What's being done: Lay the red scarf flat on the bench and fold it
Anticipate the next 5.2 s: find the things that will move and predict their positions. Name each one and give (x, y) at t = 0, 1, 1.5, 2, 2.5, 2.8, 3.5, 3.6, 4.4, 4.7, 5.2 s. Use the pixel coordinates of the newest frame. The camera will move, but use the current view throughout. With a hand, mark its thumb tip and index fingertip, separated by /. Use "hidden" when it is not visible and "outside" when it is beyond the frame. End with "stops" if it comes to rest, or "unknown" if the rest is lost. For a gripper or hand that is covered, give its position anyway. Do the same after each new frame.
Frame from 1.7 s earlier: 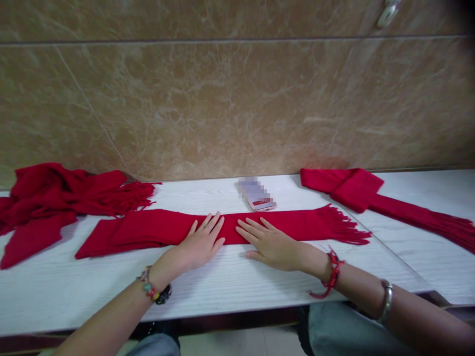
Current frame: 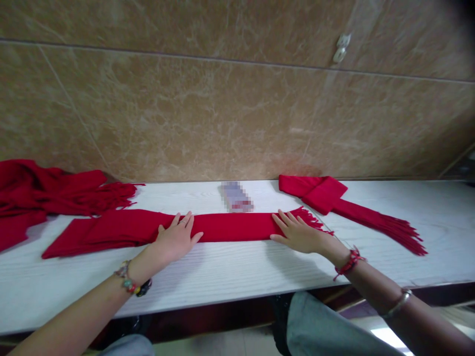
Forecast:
red fringed scarf folded into a long strip: (199, 226) (196, 225) (193, 226) (191, 226) (179, 232) (179, 234) (178, 239) (179, 240) (171, 238) stops
left hand: (198, 233)/(194, 218) (223, 253)/(227, 231) (224, 242)/(227, 222) (220, 247)/(225, 226) (132, 235)/(137, 212) unknown
right hand: (269, 236)/(272, 216) (236, 246)/(229, 227) (242, 232)/(243, 213) (291, 227)/(282, 225) (186, 238)/(185, 218) unknown

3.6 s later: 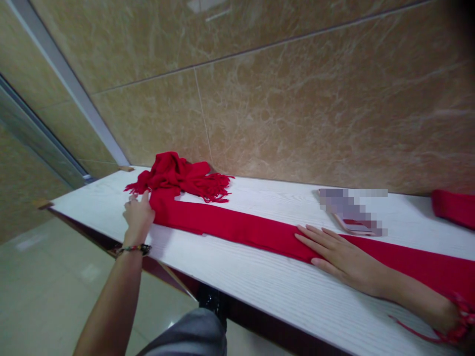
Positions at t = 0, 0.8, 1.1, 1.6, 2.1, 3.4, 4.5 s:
red fringed scarf folded into a long strip: (276, 237) (272, 234) (272, 234) (274, 234) (273, 235) (265, 234) (273, 232)
left hand: (153, 202)/(149, 190) (245, 237)/(249, 239) (246, 236)/(252, 237) (245, 235)/(252, 237) (239, 236)/(247, 244) (255, 247)/(256, 227) (338, 261)/(337, 243)
right hand: (310, 261)/(293, 236) (286, 253)/(274, 246) (292, 250)/(280, 248) (295, 249)/(287, 248) (298, 261)/(284, 254) (280, 258)/(275, 229) (397, 275)/(386, 241)

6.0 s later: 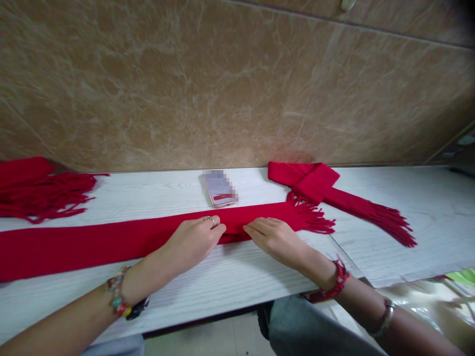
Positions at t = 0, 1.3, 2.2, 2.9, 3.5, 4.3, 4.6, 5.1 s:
red fringed scarf folded into a long strip: (154, 233) (148, 236) (149, 236) (154, 235) (143, 239) (139, 240) (141, 239) (136, 241)
left hand: (214, 234)/(216, 237) (213, 235)/(221, 239) (228, 241)/(232, 241) (223, 238)/(228, 219) (220, 243)/(217, 218) (222, 248)/(213, 217) (222, 249)/(214, 217) (213, 256)/(208, 223)
right hand: (250, 233)/(246, 234) (272, 233)/(261, 231) (277, 232)/(272, 236) (288, 229)/(285, 221) (233, 229)/(225, 210) (235, 230)/(233, 210) (287, 219)/(279, 214) (242, 233)/(233, 217)

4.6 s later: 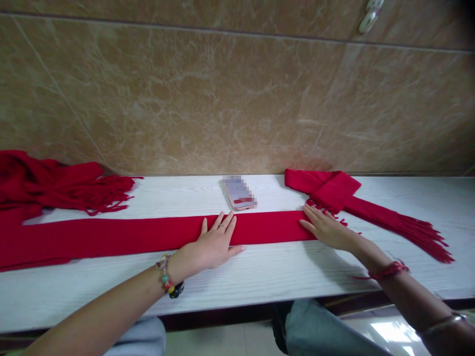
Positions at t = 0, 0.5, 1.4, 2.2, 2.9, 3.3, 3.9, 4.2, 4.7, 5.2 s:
red fringed scarf folded into a long strip: (172, 233) (169, 234) (159, 236) (170, 236) (171, 241) (173, 235) (163, 238) stops
left hand: (244, 248)/(235, 218) (236, 253)/(230, 223) unknown
right hand: (305, 225)/(297, 220) (262, 235)/(253, 220) (104, 269)/(103, 245) (127, 241)/(124, 231) (167, 224)/(168, 227) (170, 217)/(169, 220) (148, 259)/(143, 237) (167, 263)/(164, 231) (201, 238)/(182, 241) (214, 241)/(192, 242)

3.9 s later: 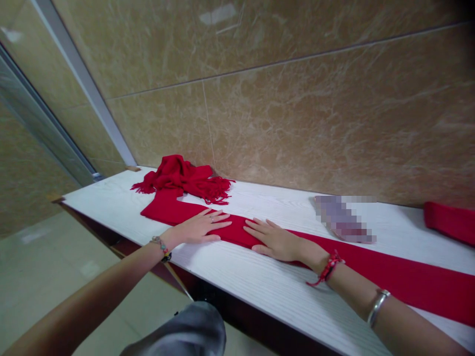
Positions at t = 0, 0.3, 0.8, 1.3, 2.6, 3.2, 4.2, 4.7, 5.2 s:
red fringed scarf folded into a long strip: (260, 235) (259, 235) (265, 236) (263, 236) (272, 233) (282, 236) (287, 237) (288, 237) (280, 236)
left hand: (222, 240)/(233, 224) (224, 237)/(234, 227) (224, 226)/(240, 226) (212, 239)/(239, 233) (319, 247)/(311, 246) (370, 288)/(375, 272) (364, 282)/(367, 281) (385, 298)/(399, 280) (385, 301)/(394, 276)
right hand: (251, 250)/(243, 228) (267, 260)/(260, 229) (304, 251)/(281, 246) (315, 259)/(289, 251) outside/(444, 279) outside/(449, 272) outside/(474, 304) unknown

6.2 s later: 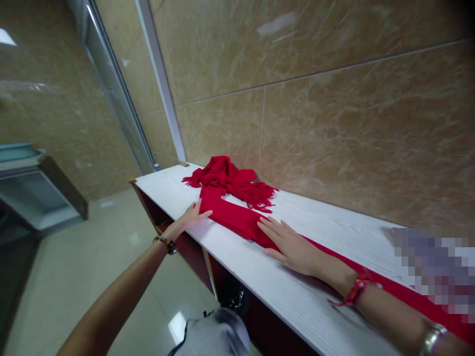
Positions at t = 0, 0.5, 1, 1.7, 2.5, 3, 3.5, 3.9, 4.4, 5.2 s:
red fringed scarf folded into a long strip: (312, 252) (305, 249) (306, 251) (301, 249) (303, 249) (304, 247) (304, 248) (303, 248) (303, 248) (312, 254)
right hand: (265, 252)/(257, 227) (256, 250)/(251, 229) (256, 250)/(251, 229) (262, 251)/(252, 236) (285, 247)/(262, 239) (286, 244)/(263, 236) (293, 254)/(264, 243) (290, 253)/(263, 242) (281, 249)/(264, 237) (276, 262)/(263, 241)

